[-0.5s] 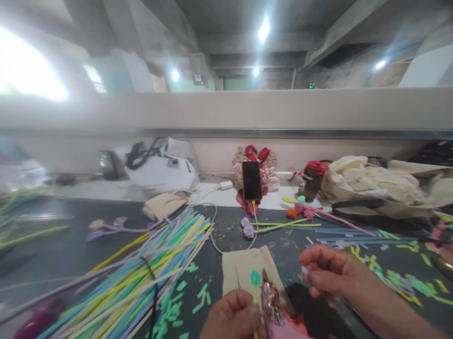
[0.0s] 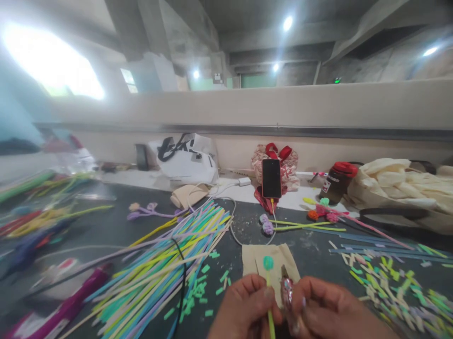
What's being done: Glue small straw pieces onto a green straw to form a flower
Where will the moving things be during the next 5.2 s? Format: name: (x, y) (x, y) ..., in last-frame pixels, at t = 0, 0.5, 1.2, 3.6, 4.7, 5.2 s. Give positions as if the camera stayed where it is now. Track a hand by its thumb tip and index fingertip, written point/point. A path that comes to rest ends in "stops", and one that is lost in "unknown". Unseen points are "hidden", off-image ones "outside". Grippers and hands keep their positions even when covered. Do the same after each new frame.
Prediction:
green stem with teal bud: (270, 297) (254, 311) (258, 301) (267, 305) (270, 300) (267, 294)
small lilac straw piece: (316, 300) outside (275, 281) (311, 303) (280, 301) (280, 297)
left hand: (268, 281)/(263, 297) (263, 291)/(256, 302) (261, 286)/(260, 288) (273, 288)/(269, 298) (275, 293)/(267, 296) (275, 290)/(265, 299)

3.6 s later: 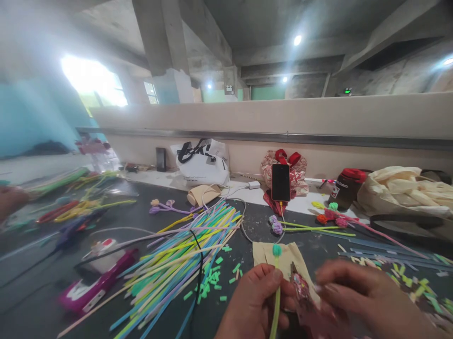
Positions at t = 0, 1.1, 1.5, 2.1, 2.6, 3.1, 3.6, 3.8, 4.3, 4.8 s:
green stem with teal bud: (277, 285) (280, 281) (278, 276) (282, 281) (277, 282) (286, 297) (268, 272) (273, 275) (274, 276) (269, 273)
small lilac straw piece: (318, 288) (290, 283) (290, 279) (292, 286) (302, 271) (306, 277) (310, 255) (305, 262) (329, 276) (313, 268)
left hand: (283, 270)/(279, 281) (285, 273)/(277, 280) (285, 270)/(276, 281) (289, 279)/(282, 290) (283, 278)/(272, 288) (290, 300)/(281, 300) (274, 262)/(269, 275) (279, 268)/(272, 275) (280, 269)/(272, 277) (274, 263)/(268, 270)
right hand: (317, 297)/(319, 300) (292, 286)/(283, 264) (294, 271)/(290, 266) (300, 289)/(301, 302) (311, 269)/(313, 282) (315, 273)/(314, 283) (311, 254)/(312, 260) (306, 260)/(314, 269) (319, 270)/(321, 280) (312, 270)/(310, 273)

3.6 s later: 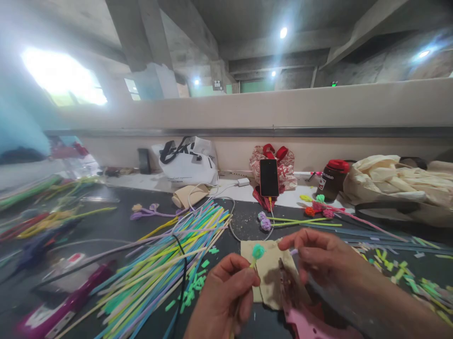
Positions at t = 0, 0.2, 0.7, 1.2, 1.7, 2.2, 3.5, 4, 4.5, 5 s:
green stem with teal bud: (248, 277) (253, 280) (256, 280) (249, 278) (266, 291) (270, 297) (278, 302) (279, 303) (273, 295) (273, 297)
small lilac straw piece: (294, 252) (289, 260) (310, 276) (295, 268) (296, 273) (287, 287) (289, 288) (287, 288) stops
left hand: (254, 266)/(250, 279) (259, 271)/(253, 280) (262, 272)/(254, 281) (254, 267)/(250, 275) (272, 290)/(263, 297) (272, 298)/(271, 305) (278, 310)/(273, 312) (278, 312)/(272, 312) (275, 299)/(270, 304) (272, 296)/(268, 308)
right hand: (295, 252)/(296, 258) (290, 258)/(298, 267) (300, 271)/(304, 280) (294, 271)/(292, 273) (304, 266)/(307, 281) (297, 282)/(298, 298) (300, 290)/(304, 308) unknown

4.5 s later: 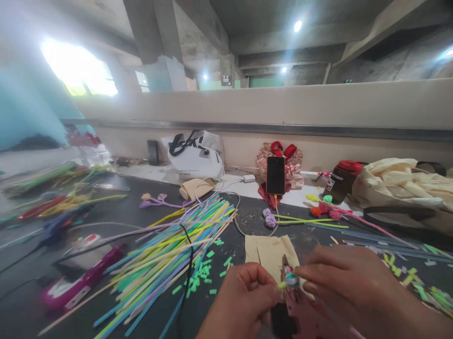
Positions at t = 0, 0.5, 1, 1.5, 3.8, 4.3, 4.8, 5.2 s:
green stem with teal bud: (279, 287) (279, 289) (279, 288) (271, 284) hidden hidden (276, 279) (267, 269)
small lilac straw piece: (292, 282) (291, 281) (291, 281) (286, 267) hidden hidden (276, 257) (262, 246)
small lilac straw piece: hidden hidden hidden hidden hidden hidden (351, 252) (281, 265)
left hand: (281, 291)/(275, 296) (278, 288)/(273, 299) (275, 291)/(272, 301) (277, 281)/(272, 292) unknown
right hand: (309, 277)/(309, 290) (303, 295)/(283, 278) (303, 294)/(286, 285) (310, 275)/(291, 249) (436, 292)/(435, 298) (414, 270)/(410, 275) (346, 248)/(341, 249) (281, 264)/(288, 267)

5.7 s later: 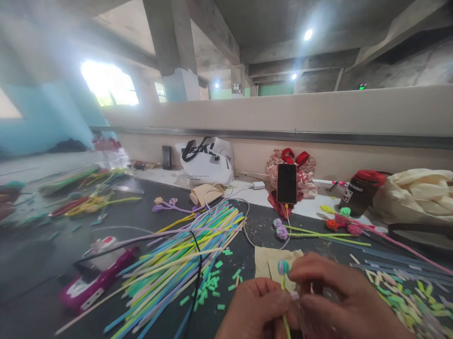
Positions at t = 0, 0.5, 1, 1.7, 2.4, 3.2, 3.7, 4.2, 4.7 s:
small lilac straw piece: (281, 267) (278, 264) (274, 261) (286, 272) (282, 270) (284, 273) (283, 272) (283, 271) (291, 276)
small lilac straw piece: (295, 296) (292, 293) (299, 287) (297, 300) (294, 296) (296, 301) (296, 299) (294, 296) (307, 291)
left hand: (292, 294)/(286, 310) (289, 290)/(283, 309) (285, 283)/(283, 305) (300, 300)/(289, 312) (295, 295)/(284, 301) (297, 299)/(286, 308) (297, 297)/(285, 310) (291, 297)/(281, 314) (294, 297)/(295, 319)
right hand: (300, 295)/(294, 292) (290, 299)/(291, 298) (294, 294)/(305, 296) (298, 305)/(297, 304) (298, 304)/(299, 305) (296, 296)/(298, 306) (295, 289)/(298, 303) (301, 294)/(297, 300) (318, 289)/(316, 302)

